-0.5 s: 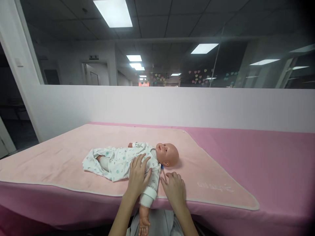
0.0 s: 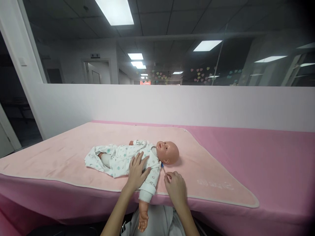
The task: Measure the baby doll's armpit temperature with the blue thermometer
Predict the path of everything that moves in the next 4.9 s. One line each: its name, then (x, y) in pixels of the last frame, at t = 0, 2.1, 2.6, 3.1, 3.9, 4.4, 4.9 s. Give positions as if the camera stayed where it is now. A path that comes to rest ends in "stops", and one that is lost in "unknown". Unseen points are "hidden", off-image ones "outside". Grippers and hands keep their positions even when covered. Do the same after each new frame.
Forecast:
thermometer with blue tip: (165, 172) (165, 171) (166, 171) (169, 162) (176, 143) (170, 145) (173, 134)

